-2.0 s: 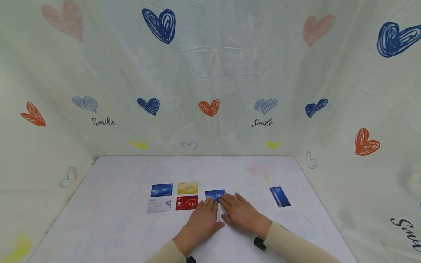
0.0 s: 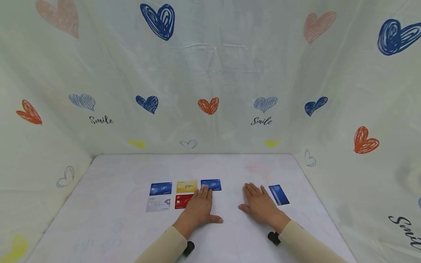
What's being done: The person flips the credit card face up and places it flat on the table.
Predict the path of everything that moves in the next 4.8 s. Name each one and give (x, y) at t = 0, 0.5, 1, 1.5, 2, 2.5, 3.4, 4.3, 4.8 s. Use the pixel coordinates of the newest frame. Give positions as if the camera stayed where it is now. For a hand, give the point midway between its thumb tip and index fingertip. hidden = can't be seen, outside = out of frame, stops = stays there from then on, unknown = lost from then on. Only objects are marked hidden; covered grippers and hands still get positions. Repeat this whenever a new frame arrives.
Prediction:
blue VIP card: (279, 194) (278, 194) (252, 196) (226, 206) (224, 209) (218, 212) (214, 212) (212, 213) (212, 208)
left hand: (215, 208) (215, 208) (217, 209) (224, 225) (223, 226) (223, 234) (211, 224) (206, 217) (209, 210)
right hand: (241, 199) (269, 202) (247, 208) (224, 222) (223, 228) (223, 216) (215, 214) (216, 215) (215, 212)

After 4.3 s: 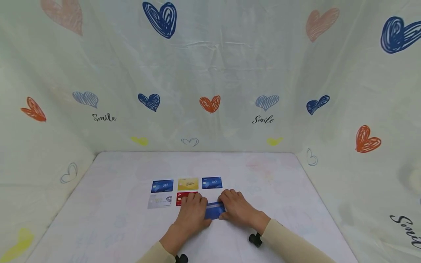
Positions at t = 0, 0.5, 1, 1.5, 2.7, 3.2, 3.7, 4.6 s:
blue VIP card: (213, 210) (213, 206) (214, 202) stops
left hand: (207, 214) (210, 207) (212, 206) (212, 206) (207, 205) (206, 204) (206, 204) (215, 220)
right hand: (217, 212) (215, 209) (213, 206) (214, 206) (222, 203) (220, 202) (220, 202) (220, 211)

